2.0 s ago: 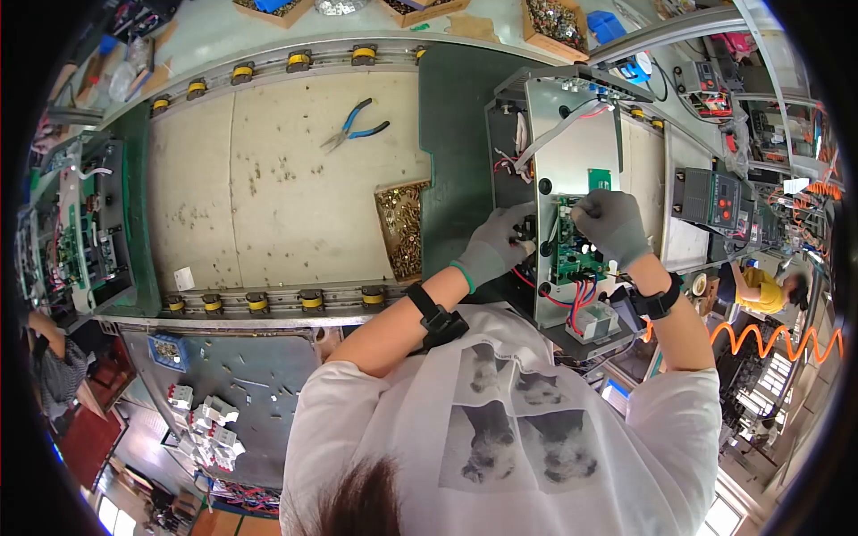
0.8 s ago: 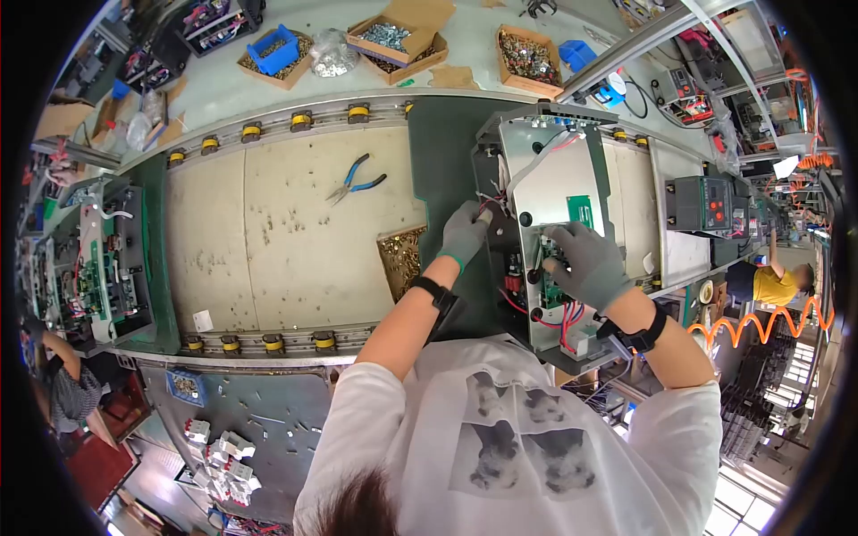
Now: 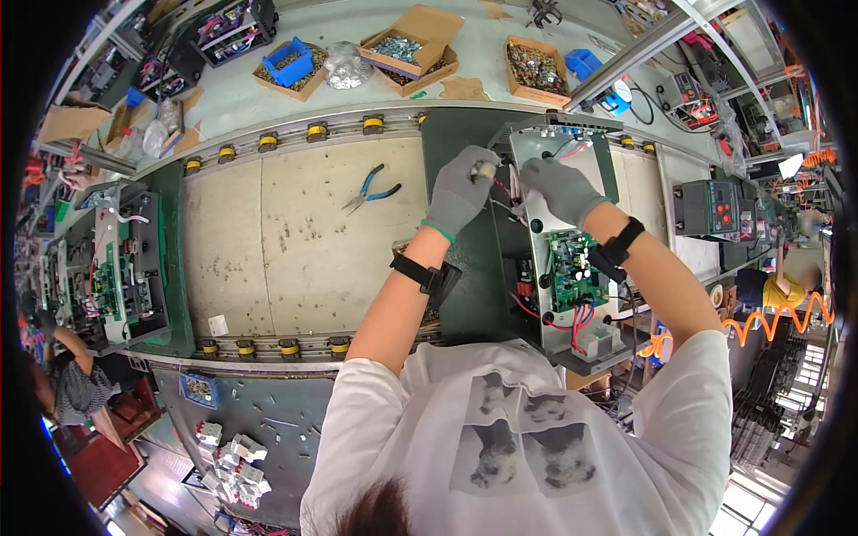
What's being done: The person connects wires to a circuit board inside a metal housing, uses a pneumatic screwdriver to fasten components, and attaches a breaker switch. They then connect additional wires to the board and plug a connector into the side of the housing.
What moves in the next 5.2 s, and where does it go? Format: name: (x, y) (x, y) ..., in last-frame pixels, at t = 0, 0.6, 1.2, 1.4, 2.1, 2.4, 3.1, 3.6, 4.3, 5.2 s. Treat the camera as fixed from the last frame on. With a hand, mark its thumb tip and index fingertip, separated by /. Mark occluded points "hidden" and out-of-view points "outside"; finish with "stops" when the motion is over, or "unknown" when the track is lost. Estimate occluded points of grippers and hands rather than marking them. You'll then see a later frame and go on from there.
twisted red and black wire: (493, 188) (517, 229) hidden hidden hidden hidden hidden (534, 225) (566, 235) (564, 244)
gray ribbon cable: (552, 154) (579, 143) stops
left hand: (488, 170)/(493, 162) (517, 246)/(522, 233) (528, 238)/(534, 229) (523, 237)/(533, 223) (530, 234)/(536, 233) (529, 236)/(534, 242) (522, 226)/(530, 218) (535, 249)/(540, 235) (517, 252)/(519, 236) (558, 274)/(559, 269)
right hand: (539, 191)/(527, 183) (604, 180)/(599, 186) (568, 216)/(568, 210) (569, 217)/(569, 210) (562, 210)/(569, 206) (562, 209)/(569, 206) (564, 210)/(571, 203) (533, 230)/(547, 223) (593, 244)/(604, 244) (569, 251)/(564, 258)

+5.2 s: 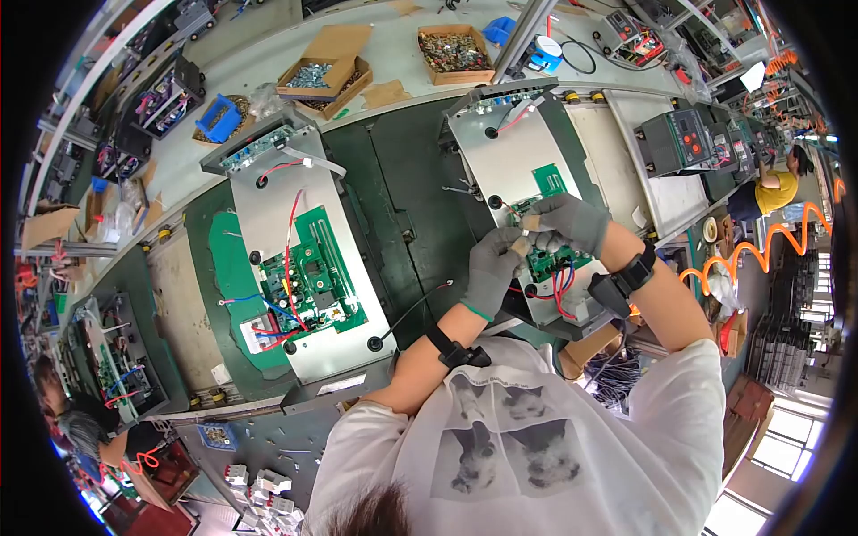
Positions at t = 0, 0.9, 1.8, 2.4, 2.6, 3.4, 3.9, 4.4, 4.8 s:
twisted red and black wire: (516, 212) (510, 195) (510, 191) (510, 191) (510, 189) (505, 194) hidden hidden hidden
left hand: (522, 244)/(522, 238) (510, 223)/(506, 216) (509, 224)/(507, 217) (509, 225)/(506, 217) (509, 225)/(506, 217) (513, 223)/(492, 191) (515, 230)/(519, 206) stops
right hand: (525, 218)/(524, 225) (525, 215)/(537, 217) (522, 211)/(530, 216) (523, 215)/(536, 215) (522, 216)/(534, 217) (522, 221)/(532, 216) (533, 121)/(531, 109) (549, 144)/(549, 137) (509, 130)/(502, 118)

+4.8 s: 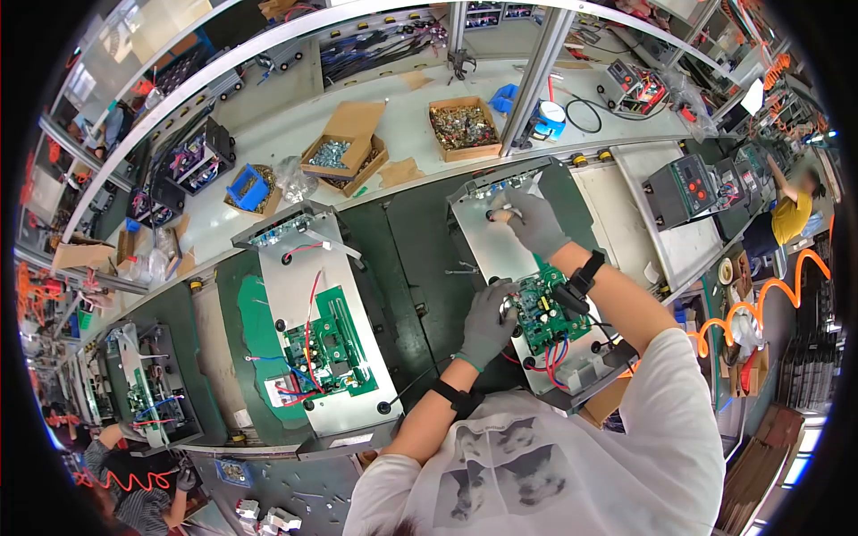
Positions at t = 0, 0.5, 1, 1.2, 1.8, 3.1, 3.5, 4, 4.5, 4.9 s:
red wire with white connector: (505, 210) (491, 214) (484, 201) (484, 199) (483, 202) (483, 202) (497, 211) stops
left hand: (512, 311)/(514, 287) (512, 312)/(513, 287) (512, 311)/(513, 287) (512, 310)/(512, 286) (512, 311)/(510, 287) (514, 310)/(513, 289) (511, 311)/(513, 289) (512, 314)/(513, 287) (532, 321)/(526, 305) (520, 311)/(521, 305)
right hand: (506, 216)/(499, 205) (485, 220)/(491, 209) (483, 208)/(489, 199) (480, 209)/(486, 203) (481, 208)/(489, 201) (485, 203)/(496, 201) (532, 210)/(534, 184) (582, 251)/(576, 238) (561, 320)/(544, 297) (542, 307)/(532, 294)

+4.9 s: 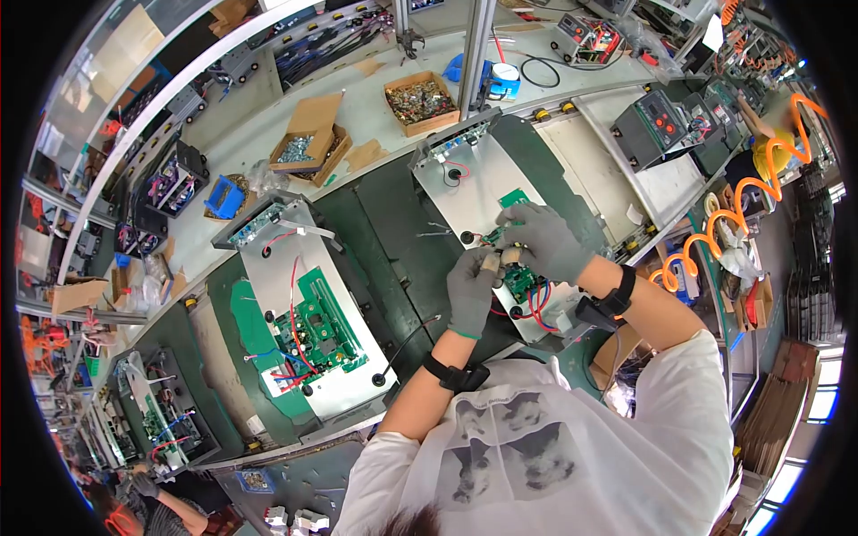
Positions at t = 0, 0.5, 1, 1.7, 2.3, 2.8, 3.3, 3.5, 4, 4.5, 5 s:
metal housing with circuit board: (507, 230) (507, 230) (507, 230) (507, 230) (507, 230) (507, 230) (507, 230) (507, 230) (507, 230) (544, 207) (534, 210)
metal housing with circuit board: (308, 315) (308, 315) (308, 315) (308, 315) (308, 315) (308, 315) (308, 315) (308, 315) (305, 311) (280, 327) (308, 311)
gray ribbon cable: (481, 154) (481, 154) (481, 154) (481, 154) (482, 166) (484, 166) (485, 170) (482, 168) (509, 158) stops
left hand: (493, 257)/(494, 252) (480, 249)/(487, 243) (489, 256)/(474, 245) (463, 268)/(449, 252) (472, 274)/(462, 262) (470, 274)/(462, 261) (469, 274)/(462, 263) (470, 276)/(464, 265) (400, 286)/(391, 279) (382, 326)/(381, 324) (478, 218)/(477, 215)
right hand: (513, 249)/(500, 237) (498, 247)/(496, 235) (508, 244)/(496, 239) (504, 233)/(498, 231) (495, 230)/(495, 226) (501, 230)/(502, 226) (498, 236)/(493, 228) (493, 235)/(480, 221) (604, 200)/(605, 176) (618, 263)/(654, 236) (614, 273)/(654, 250)

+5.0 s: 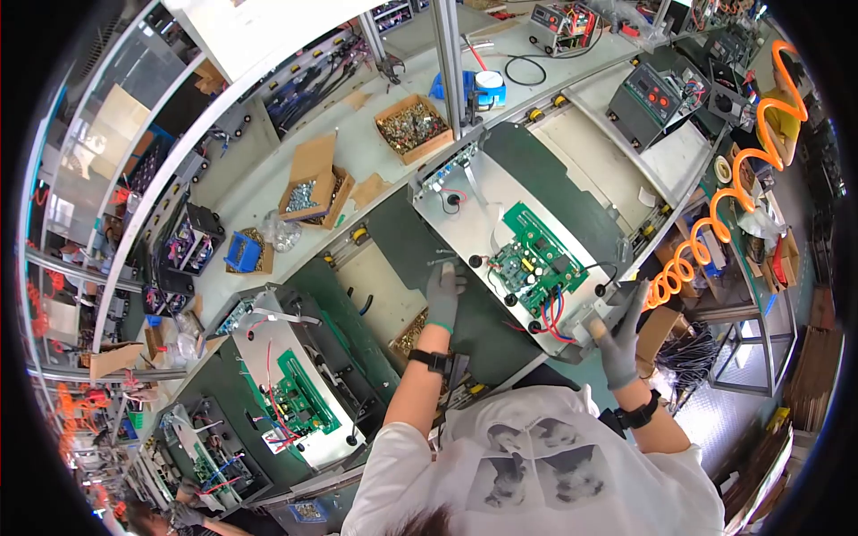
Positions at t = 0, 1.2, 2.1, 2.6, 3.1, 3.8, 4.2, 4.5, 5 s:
metal housing with circuit board: (512, 241) (475, 259) (526, 221) (530, 215) (523, 217) stops
pneumatic screwdriver: hidden hidden hidden hidden (608, 310) (623, 317) (715, 299) (672, 284) (651, 281)
small brass screw: hidden hidden hidden hidden hidden (436, 348) (512, 324) (556, 315) (547, 315)
left hand: (447, 265)/(448, 259) (422, 258)/(406, 236) (413, 311)/(398, 298) (442, 367)/(431, 355) (423, 357)/(424, 347) (424, 335)/(430, 333) (507, 319)/(511, 308) (551, 311)/(559, 311) (542, 307)/(551, 309)
right hand: (592, 321)/(647, 281) (566, 213)/(576, 197) (625, 250)/(628, 227) (627, 247)/(627, 223) (601, 326)/(605, 315) (612, 324)/(623, 317) (734, 290)/(729, 263) (695, 271)/(687, 252) (662, 273)/(655, 254)

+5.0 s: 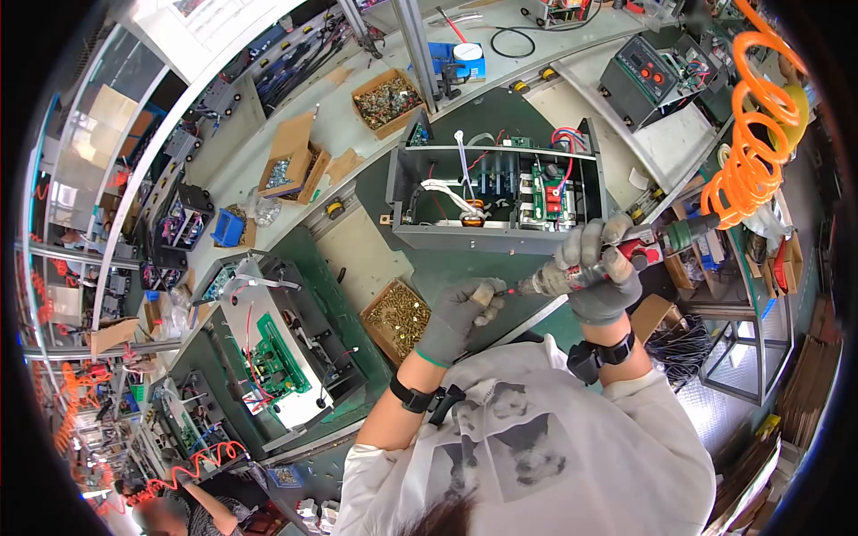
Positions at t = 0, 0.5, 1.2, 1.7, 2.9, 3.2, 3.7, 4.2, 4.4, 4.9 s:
pneumatic screwdriver: (601, 265) (583, 241) (580, 190) (616, 187) (610, 215) (612, 218) (613, 220) (610, 221) (609, 223) (604, 169)
small brass screw: (496, 293) (491, 274) (491, 223) (537, 208) (558, 258) hidden hidden hidden hidden hidden
left hand: (488, 284)/(503, 287) (483, 275)/(494, 272) (482, 223)/(508, 240) (470, 172)/(461, 161) (496, 209)/(493, 205) (498, 218)/(498, 214) (498, 210)/(500, 210) (503, 208)/(504, 208) (499, 214)/(500, 214) (499, 214)/(502, 217)
right hand: (614, 257)/(609, 235) (598, 227)/(593, 207) (597, 174)/(589, 163) (640, 171)/(633, 162) (615, 199)/(609, 190) (613, 198)/(609, 191) (612, 199)/(608, 193) (612, 199)/(608, 194) (612, 199)/(608, 194) (597, 160)/(599, 146)

